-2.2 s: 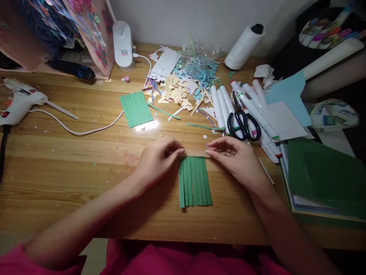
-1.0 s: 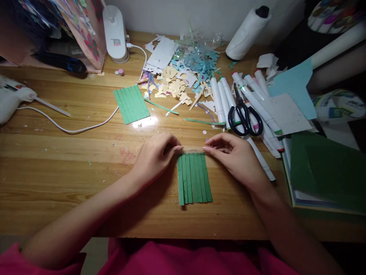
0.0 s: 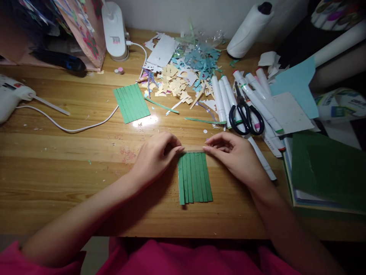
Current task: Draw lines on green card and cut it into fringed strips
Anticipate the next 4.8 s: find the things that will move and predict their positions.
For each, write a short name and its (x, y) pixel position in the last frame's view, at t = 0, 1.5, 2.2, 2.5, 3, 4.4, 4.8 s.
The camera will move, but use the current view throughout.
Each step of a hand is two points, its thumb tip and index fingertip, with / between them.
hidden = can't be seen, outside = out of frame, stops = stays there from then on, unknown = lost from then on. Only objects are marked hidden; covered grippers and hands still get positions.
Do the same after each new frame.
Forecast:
lined green card: (132, 103) (132, 103) (132, 103) (132, 103) (132, 103) (127, 101) (118, 90)
left hand: (181, 148)/(180, 149) (181, 151)/(179, 150) (179, 148)/(175, 146) (177, 147)/(175, 147) (177, 147)/(175, 145) (136, 113)/(120, 105) (121, 98)/(115, 104)
right hand: (202, 146)/(206, 146) (202, 148)/(206, 144) (203, 160)/(191, 155) (194, 164)/(180, 155) (206, 159)/(191, 154) (219, 151)/(212, 131) (250, 125)/(249, 120)

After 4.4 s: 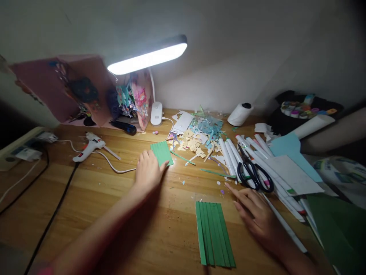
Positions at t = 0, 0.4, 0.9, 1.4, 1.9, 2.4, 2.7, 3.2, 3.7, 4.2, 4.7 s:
lined green card: (162, 154) (158, 147) (168, 154) (167, 157) (175, 163) (175, 163) (175, 164) (174, 163) (177, 167) (180, 168) (183, 171)
black scissors: (252, 171) (252, 172) (259, 167) (231, 190) (197, 218) (197, 217) (197, 218) (198, 217) (199, 216) (200, 216) (203, 217)
left hand: (167, 162)/(157, 156) (160, 152)/(155, 155) (170, 161)/(170, 163) (167, 161)/(170, 159) (175, 169)/(176, 172) (176, 170)/(178, 173) (176, 170)/(179, 171) (177, 170)/(180, 168) (180, 173)/(183, 170) (181, 175)/(184, 170) (184, 179)/(187, 172)
right hand: (236, 204)/(227, 185) (261, 183)/(259, 178) (248, 168)/(248, 167) unknown

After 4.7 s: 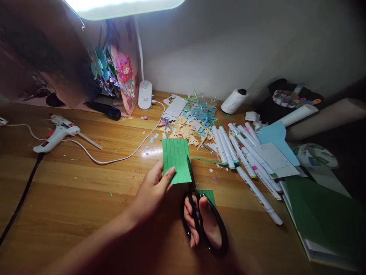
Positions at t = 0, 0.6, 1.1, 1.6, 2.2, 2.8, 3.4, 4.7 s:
lined green card: (177, 160) (179, 164) (184, 169) (185, 170) (189, 174) (171, 155) (168, 153) (170, 157)
black scissors: (197, 206) (198, 205) (200, 203) (200, 199) (204, 201) (197, 208) (192, 212) (193, 210)
left hand: (179, 169)/(181, 161) (181, 171)/(184, 164) (184, 176)/(188, 169) (186, 177)/(189, 173) (189, 180)/(194, 178) (176, 163)/(177, 165) (173, 162)/(174, 162) (174, 164)/(178, 160)
right hand: (201, 197)/(184, 212) (201, 196)/(185, 209) (203, 192)/(186, 207) (205, 190)/(189, 211) (209, 189)/(193, 215) (210, 200)/(185, 214) (201, 208)/(182, 225) (196, 205)/(184, 221)

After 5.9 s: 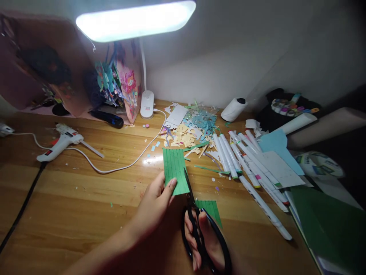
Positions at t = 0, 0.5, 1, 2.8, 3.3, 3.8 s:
lined green card: (176, 171) (181, 172) (182, 172) (182, 187) (185, 189) (186, 189)
black scissors: (196, 219) (197, 215) hidden (199, 215) (202, 216) (204, 211)
left hand: (180, 178)/(184, 172) (175, 176)/(177, 165) (175, 168)/(177, 174) (189, 187)/(188, 197) (193, 190)/(188, 201) (193, 191)/(191, 204)
right hand: (200, 212)/(185, 231) (201, 206)/(184, 222) unknown

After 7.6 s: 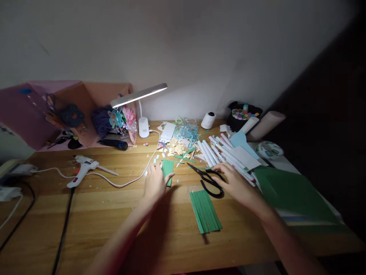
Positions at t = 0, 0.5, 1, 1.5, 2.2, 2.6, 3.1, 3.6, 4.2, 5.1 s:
lined green card: (168, 172) (171, 163) (167, 159) (170, 163) (171, 164) (171, 164) (171, 165) (171, 164) (172, 163) (175, 165)
black scissors: hidden (202, 173) (191, 191) (189, 194) (190, 197) (190, 198) (191, 198) (191, 197) (191, 195) (191, 192)
left hand: (173, 172)/(169, 164) (173, 163)/(174, 165) (167, 156)/(169, 163) (172, 160)/(171, 173) (172, 161)/(171, 174) (172, 161)/(171, 174) (172, 161)/(172, 175) (173, 161)/(175, 171) (175, 161)/(176, 172) (178, 162)/(179, 173)

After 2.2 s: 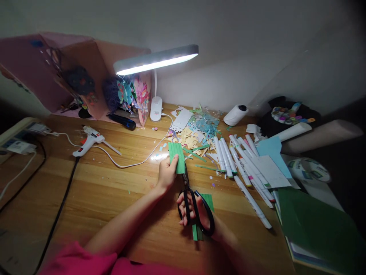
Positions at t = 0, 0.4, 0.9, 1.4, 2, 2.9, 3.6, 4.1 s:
lined green card: (177, 157) (177, 158) (177, 158) (177, 157) (179, 157) (182, 160) (185, 162) (186, 164)
black scissors: (190, 199) (191, 200) (191, 200) (192, 200) (192, 197) (194, 194) (195, 194) (196, 193)
left hand: (179, 155)/(175, 168) (179, 155)/(175, 168) (179, 155)/(176, 169) (181, 155)/(180, 166) (183, 156)/(181, 168) (186, 158)/(185, 169) (189, 161)/(188, 167) (190, 162)/(189, 169)
right hand: (199, 198)/(178, 204) (199, 197)/(178, 204) (201, 199)/(179, 204) (199, 200)/(184, 207) (199, 198)/(186, 206) (197, 191)/(187, 202) (201, 190)/(187, 201) (199, 189)/(188, 199)

